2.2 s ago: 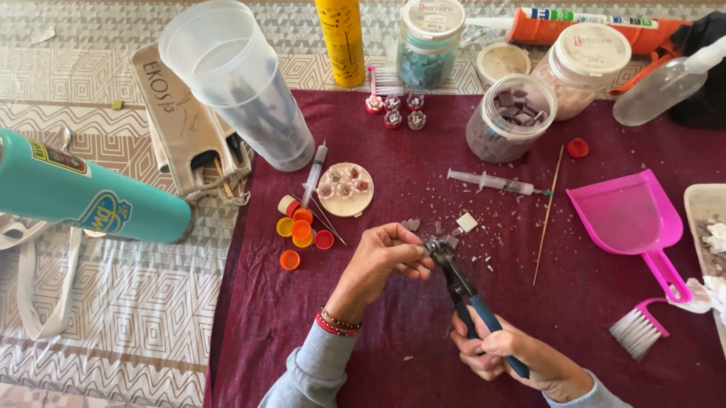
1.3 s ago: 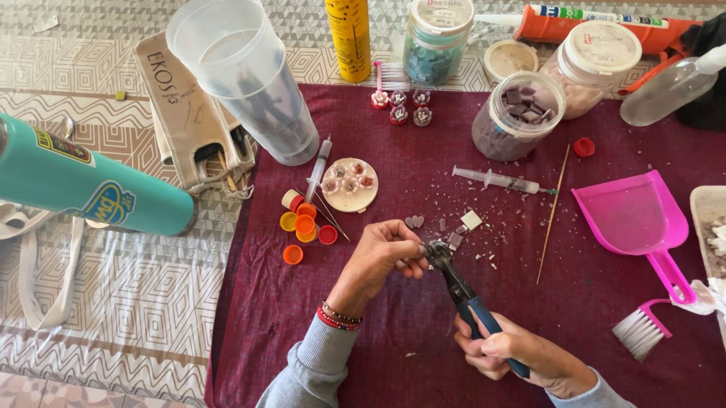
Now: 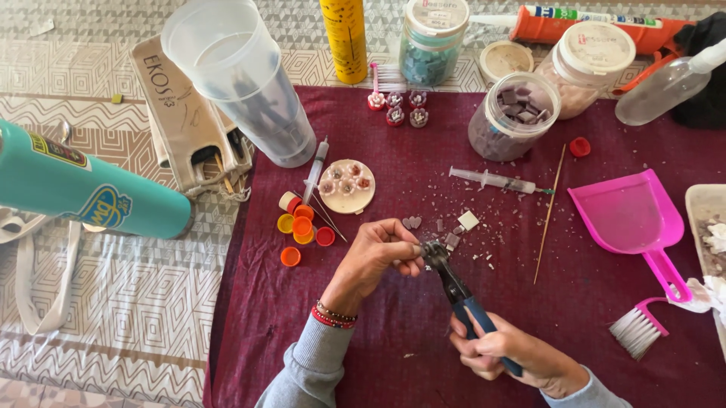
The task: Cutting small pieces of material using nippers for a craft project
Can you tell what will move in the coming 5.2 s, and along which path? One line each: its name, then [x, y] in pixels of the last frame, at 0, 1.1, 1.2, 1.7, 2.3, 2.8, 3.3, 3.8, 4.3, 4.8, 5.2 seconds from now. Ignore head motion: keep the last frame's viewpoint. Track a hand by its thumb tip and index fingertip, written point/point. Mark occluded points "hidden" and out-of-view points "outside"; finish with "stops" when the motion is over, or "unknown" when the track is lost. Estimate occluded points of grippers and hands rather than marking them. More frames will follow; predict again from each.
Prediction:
blue-handled tile nippers: [459, 297] [459, 293] [460, 292] [480, 281] [481, 278] [484, 275] [485, 273] [492, 268] [491, 266] [496, 264] [510, 257]
small mauve tile chip: [421, 248] [422, 246] [423, 245] [423, 238] [410, 229] [398, 227] [398, 227] [394, 236] [394, 233] [397, 231] [399, 229]
left hand: [420, 252]/[413, 247] [420, 249]/[414, 245] [421, 247]/[414, 244] [418, 235]/[409, 233] [408, 228]/[413, 210] [387, 222]/[388, 220] [388, 235]/[394, 227] [385, 241]/[391, 235] [393, 235]/[390, 232] [400, 228]/[397, 216] [398, 237]/[396, 199]
right hand: [465, 351]/[463, 336] [470, 344]/[470, 337] [470, 342]/[472, 336] [493, 332]/[476, 321] [494, 327]/[475, 318] [497, 324]/[477, 316] [500, 321]/[479, 315] [507, 318]/[486, 310] [504, 314]/[484, 310] [504, 311]/[487, 306] [518, 305]/[496, 297]

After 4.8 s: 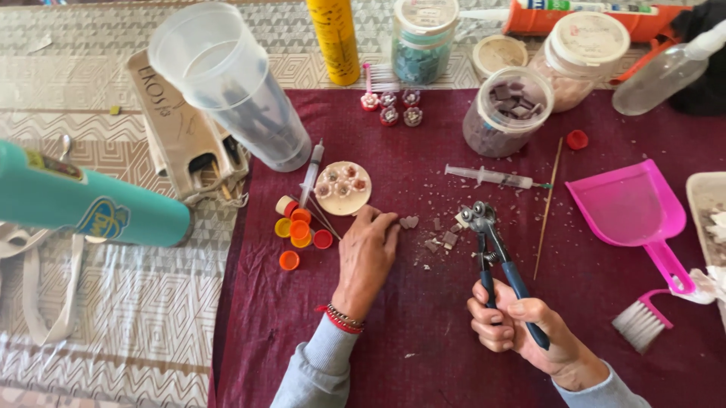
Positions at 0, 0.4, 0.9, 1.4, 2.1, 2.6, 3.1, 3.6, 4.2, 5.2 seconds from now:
blue-handled tile nippers: [495, 262] [509, 254] [505, 264] [520, 259] [471, 284] [468, 284] [467, 284] [466, 287] [490, 275] [469, 288]
square mauve tile piece: [449, 238] [449, 238] [449, 238] [445, 235] [438, 231] [436, 232] [434, 233] [436, 236] [436, 232] [437, 240]
left hand: [398, 228]/[396, 216] [397, 236]/[393, 199] [420, 234]/[436, 223] [442, 232]/[437, 239] [433, 234]/[437, 222] [436, 236]/[439, 223] [435, 238]/[437, 227] [437, 242]/[439, 232] [433, 232]/[432, 228] [435, 240]/[432, 236]
right hand: [504, 309]/[488, 304] [518, 303]/[496, 295] [502, 318]/[487, 302] [519, 318]/[497, 299] [480, 335]/[465, 323] [472, 332]/[473, 324] [475, 330]/[474, 324] [470, 342]/[476, 327] [494, 334]/[479, 313] [485, 342]/[463, 330]

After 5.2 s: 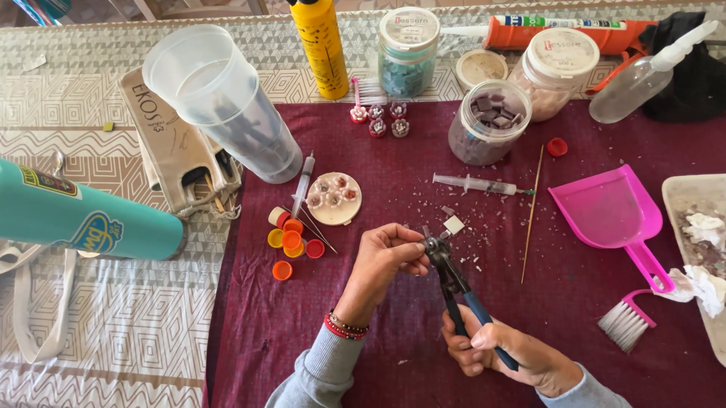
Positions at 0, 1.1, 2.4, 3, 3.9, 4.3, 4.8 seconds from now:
left hand: [423, 247]/[420, 242] [422, 250]/[419, 246] [422, 250]/[426, 245] [424, 250]/[425, 245] [417, 251]/[420, 249] [413, 252]/[416, 249] [410, 254]/[416, 250]

